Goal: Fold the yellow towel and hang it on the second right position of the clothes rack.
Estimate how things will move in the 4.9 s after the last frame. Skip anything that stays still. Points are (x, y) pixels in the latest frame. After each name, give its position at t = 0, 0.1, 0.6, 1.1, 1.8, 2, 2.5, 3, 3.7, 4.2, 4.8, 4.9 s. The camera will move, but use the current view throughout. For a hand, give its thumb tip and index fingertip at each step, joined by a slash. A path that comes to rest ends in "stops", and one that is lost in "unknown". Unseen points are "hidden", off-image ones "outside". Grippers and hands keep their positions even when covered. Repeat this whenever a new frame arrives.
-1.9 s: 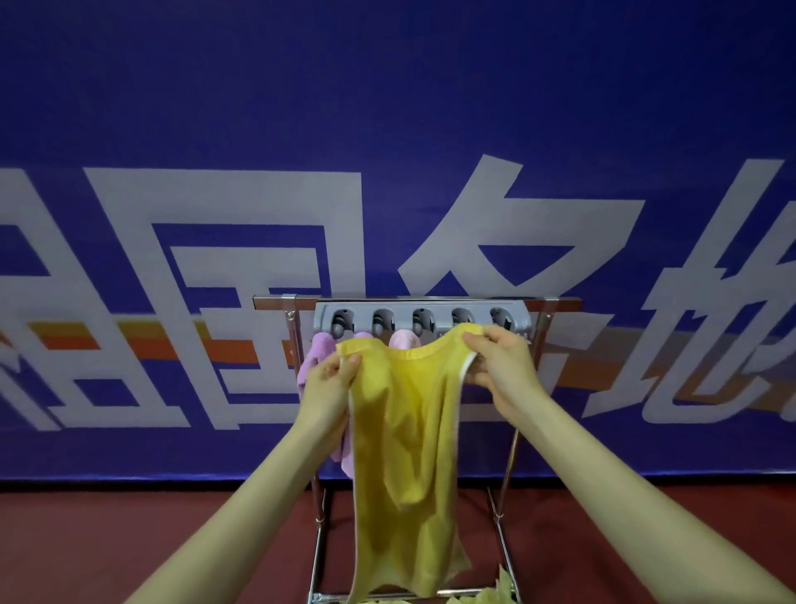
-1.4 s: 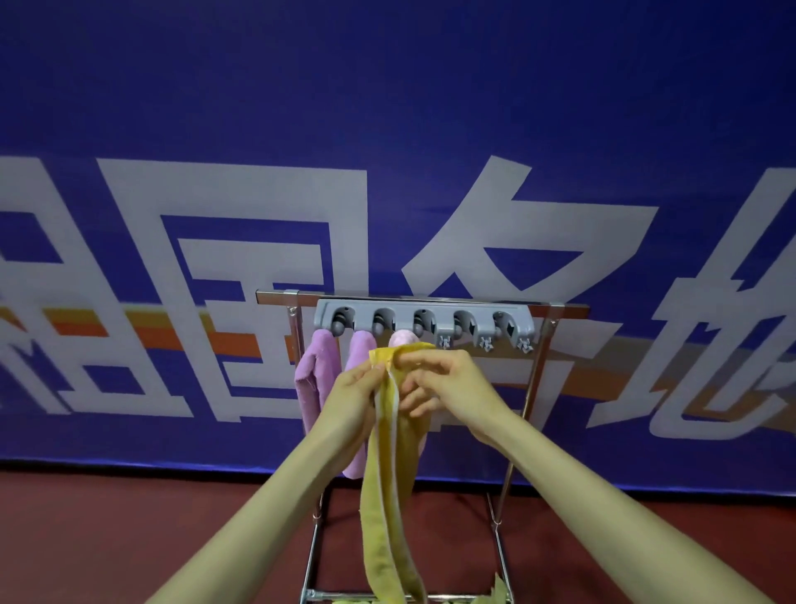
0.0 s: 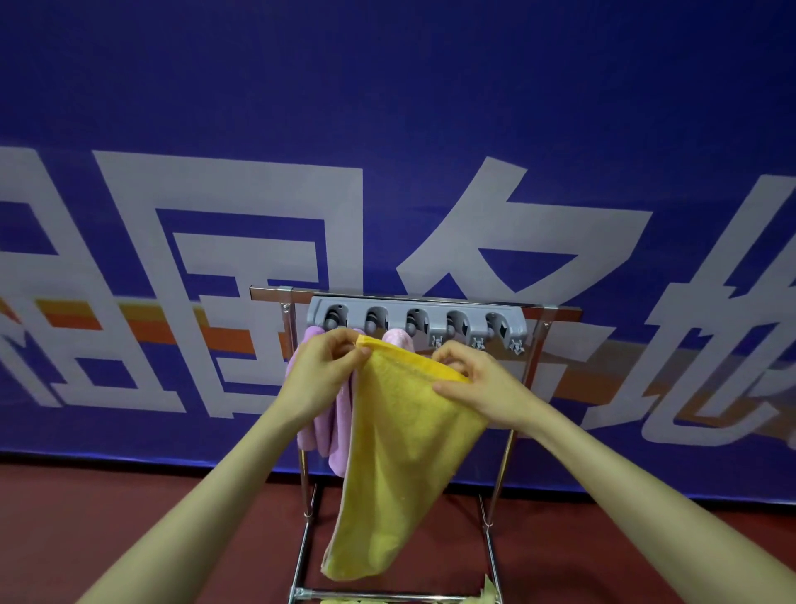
golden yellow towel: (400, 442) (399, 437) (408, 452) (391, 479) (413, 444) (407, 430) (418, 429) (449, 425) (407, 454) (383, 454) (439, 437) (445, 431)
left hand: (366, 348)/(373, 350) (362, 347)/(372, 344) (374, 347)/(380, 347) (391, 353)/(393, 354) (395, 338)/(392, 328) (398, 359)/(389, 345) (418, 470)/(417, 453) (419, 519)/(416, 516) (432, 381)/(425, 394) (415, 382)/(419, 390) (435, 390)/(442, 398) (440, 369)/(446, 384)
right hand: (431, 385)/(432, 374) (436, 384)/(428, 357) (462, 381)/(417, 393) (421, 368)/(425, 372) (415, 331)/(425, 320) (425, 308)/(436, 298) (427, 286)/(440, 277) (491, 259)/(512, 255) (480, 376)/(460, 366) (432, 417)/(408, 414) (458, 365)/(455, 351) (462, 353)/(460, 343)

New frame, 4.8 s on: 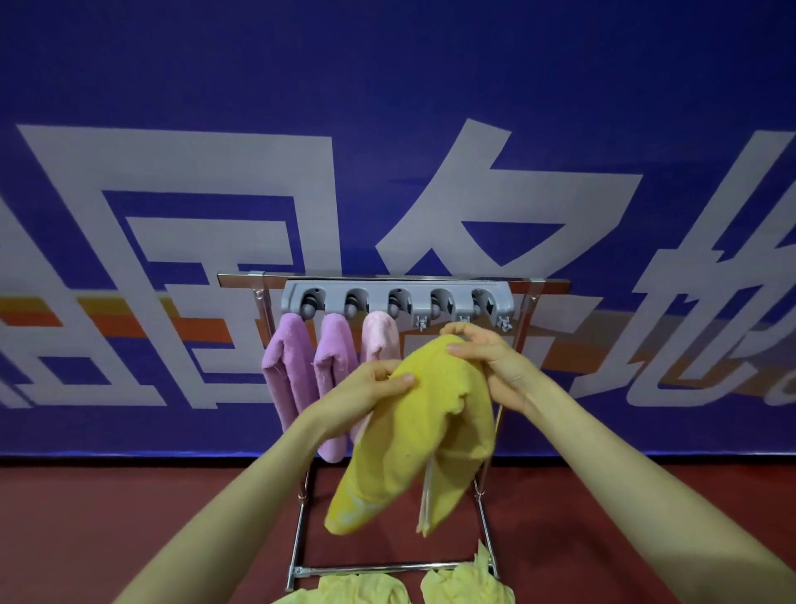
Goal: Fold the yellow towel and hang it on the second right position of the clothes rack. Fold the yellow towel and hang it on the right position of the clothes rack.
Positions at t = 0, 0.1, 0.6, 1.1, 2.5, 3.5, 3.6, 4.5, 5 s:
golden yellow towel: (425, 426) (432, 419) (431, 375) (427, 378) stops
pale yellow towel: (351, 592) (351, 592) (351, 592) (351, 592) (351, 592) (351, 592) (351, 592) (351, 592) outside
left hand: (419, 378)/(427, 385) (424, 354)/(432, 369) (405, 321)/(425, 332) (414, 326)/(416, 327) (332, 407)/(349, 404) (314, 484)/(334, 484) (321, 499)/(338, 498) outside outside
right hand: (442, 351)/(439, 335) (447, 336)/(444, 326) (433, 312)/(432, 307) (433, 321)/(433, 326) (423, 402)/(405, 404) (403, 472)/(390, 476) (401, 485)/(389, 487) outside outside

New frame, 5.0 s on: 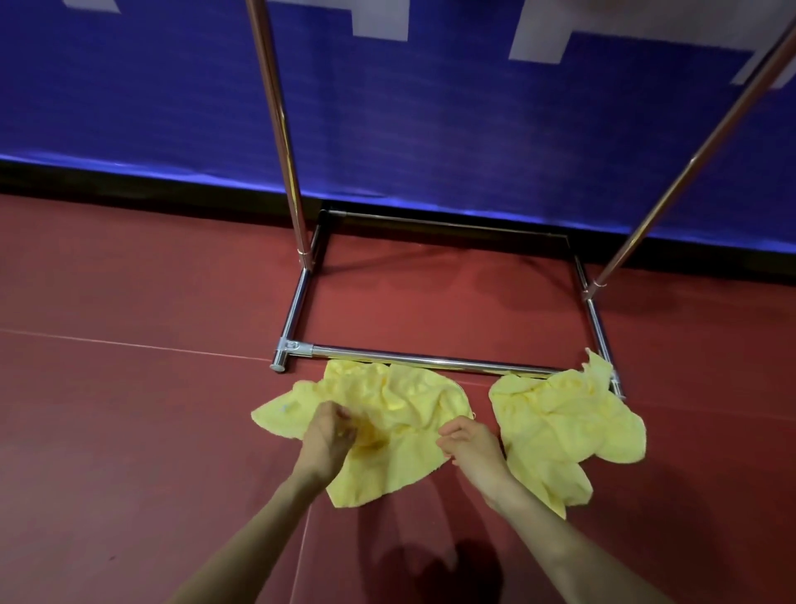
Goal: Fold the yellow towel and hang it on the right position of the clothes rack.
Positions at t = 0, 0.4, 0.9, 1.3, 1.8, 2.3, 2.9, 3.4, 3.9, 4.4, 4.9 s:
pale yellow towel: (376, 426) (392, 434) (395, 422) (494, 335) hidden hidden hidden hidden hidden hidden hidden
left hand: (353, 430)/(349, 421) (409, 367)/(399, 367) (464, 321)/(454, 313) unknown
right hand: (442, 444)/(435, 437) (404, 434)/(401, 422) (429, 405)/(430, 400) (696, 192)/(722, 156) unknown

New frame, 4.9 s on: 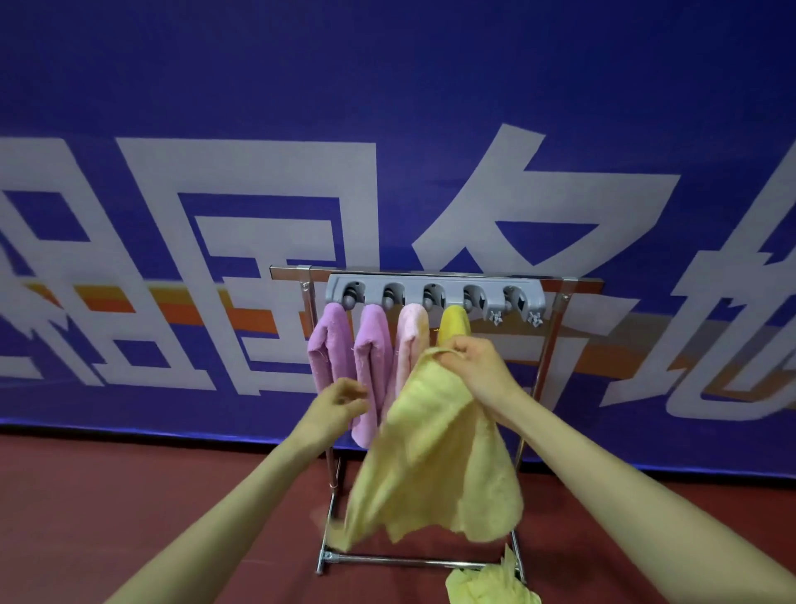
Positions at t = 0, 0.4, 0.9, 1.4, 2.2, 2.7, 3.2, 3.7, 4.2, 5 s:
pale yellow towel: (435, 461) (487, 481) (427, 455) (370, 452) (426, 495) (420, 489) (424, 478) (439, 481) (429, 475) (388, 458)
left hand: (366, 409)/(369, 398) (444, 384)/(442, 405) (430, 316)/(440, 339) (276, 317)/(291, 337) (363, 403)/(353, 435) (374, 403)/(383, 413) (389, 392)/(408, 395) (413, 385)/(432, 376) (394, 386)/(417, 382) (354, 364)/(350, 388)
right hand: (434, 355)/(437, 365) (441, 367)/(451, 379) (464, 453)/(454, 438) (453, 431)/(456, 454) (503, 402)/(485, 402) (485, 410)/(481, 403) (441, 395)/(441, 394) (416, 382)/(420, 393) (409, 387)/(426, 396) (441, 377)/(444, 379)

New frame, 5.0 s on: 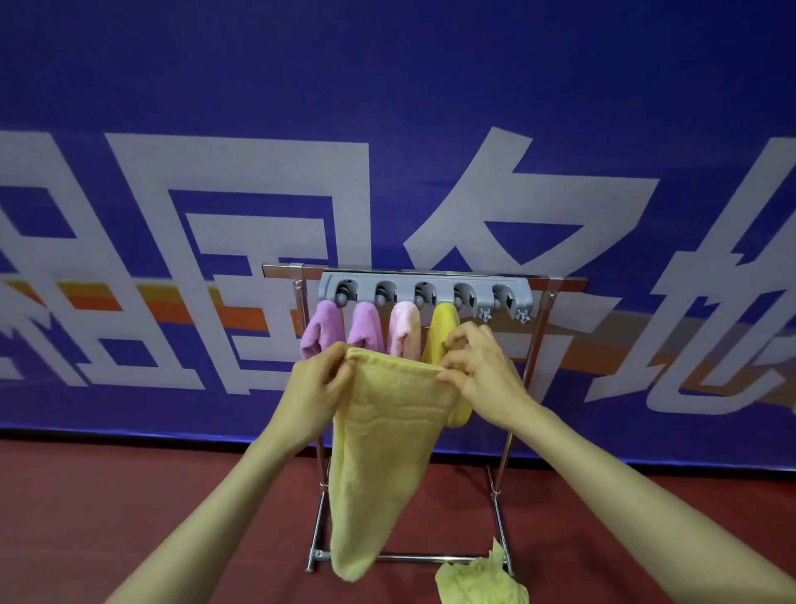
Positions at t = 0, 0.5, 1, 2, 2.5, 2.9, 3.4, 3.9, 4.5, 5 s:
pale yellow towel: (383, 448) (410, 448) (423, 447) (423, 436) (406, 449) (411, 443) (425, 389) (440, 388) (444, 394) (403, 467)
left hand: (350, 358)/(347, 381) (353, 359)/(350, 380) (383, 357)/(383, 371) (397, 343)/(405, 352) (392, 343)/(387, 350) (390, 334)/(376, 332) (425, 373)/(408, 343) (436, 446)/(427, 439) (409, 397)/(414, 407) (456, 387)/(444, 405)
right hand: (434, 371)/(437, 372) (446, 384)/(429, 371) (458, 339)/(443, 361) (467, 356)/(454, 353) (404, 336)/(410, 339) (412, 330)/(421, 327) (432, 262)/(459, 251) (462, 229)/(488, 216) (536, 232)/(555, 214) (449, 384)/(416, 368)

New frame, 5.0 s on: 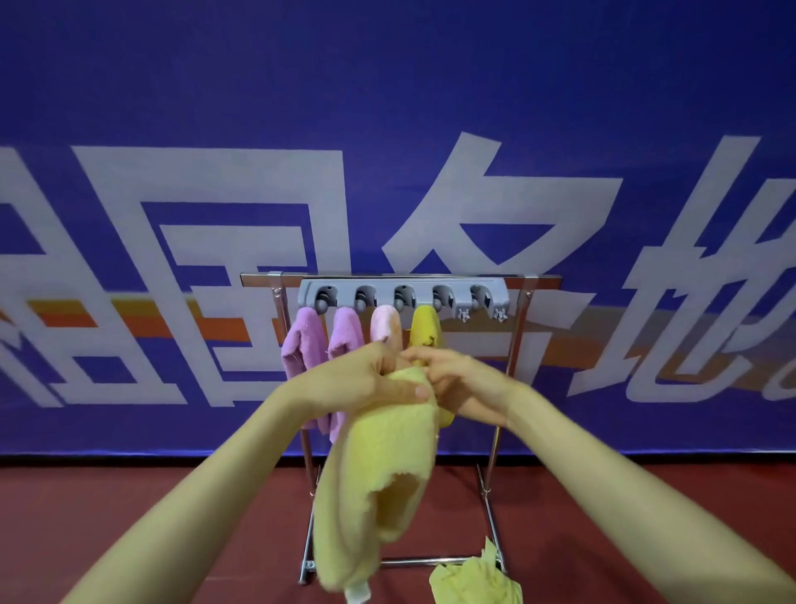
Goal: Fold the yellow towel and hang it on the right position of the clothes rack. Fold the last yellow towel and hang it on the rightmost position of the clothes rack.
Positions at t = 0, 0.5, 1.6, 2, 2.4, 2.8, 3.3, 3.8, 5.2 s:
pale yellow towel: (379, 467) (422, 449) (497, 395) (479, 357) (469, 366) (464, 369) stops
left hand: (430, 386)/(420, 404) (406, 411)/(407, 423) (472, 358)/(481, 356) (458, 318)/(473, 321) (447, 311)/(458, 318) (453, 332)/(451, 345) (466, 332)/(481, 342) (432, 380)/(441, 379) (393, 537)/(405, 544)
right hand: (424, 384)/(392, 370) (406, 387)/(419, 404) (499, 338)/(491, 329) (486, 304)/(482, 294) (486, 314)/(484, 307) (478, 319)/(480, 313) (478, 336)/(468, 347) (461, 383)/(454, 386) (454, 540)/(447, 541)

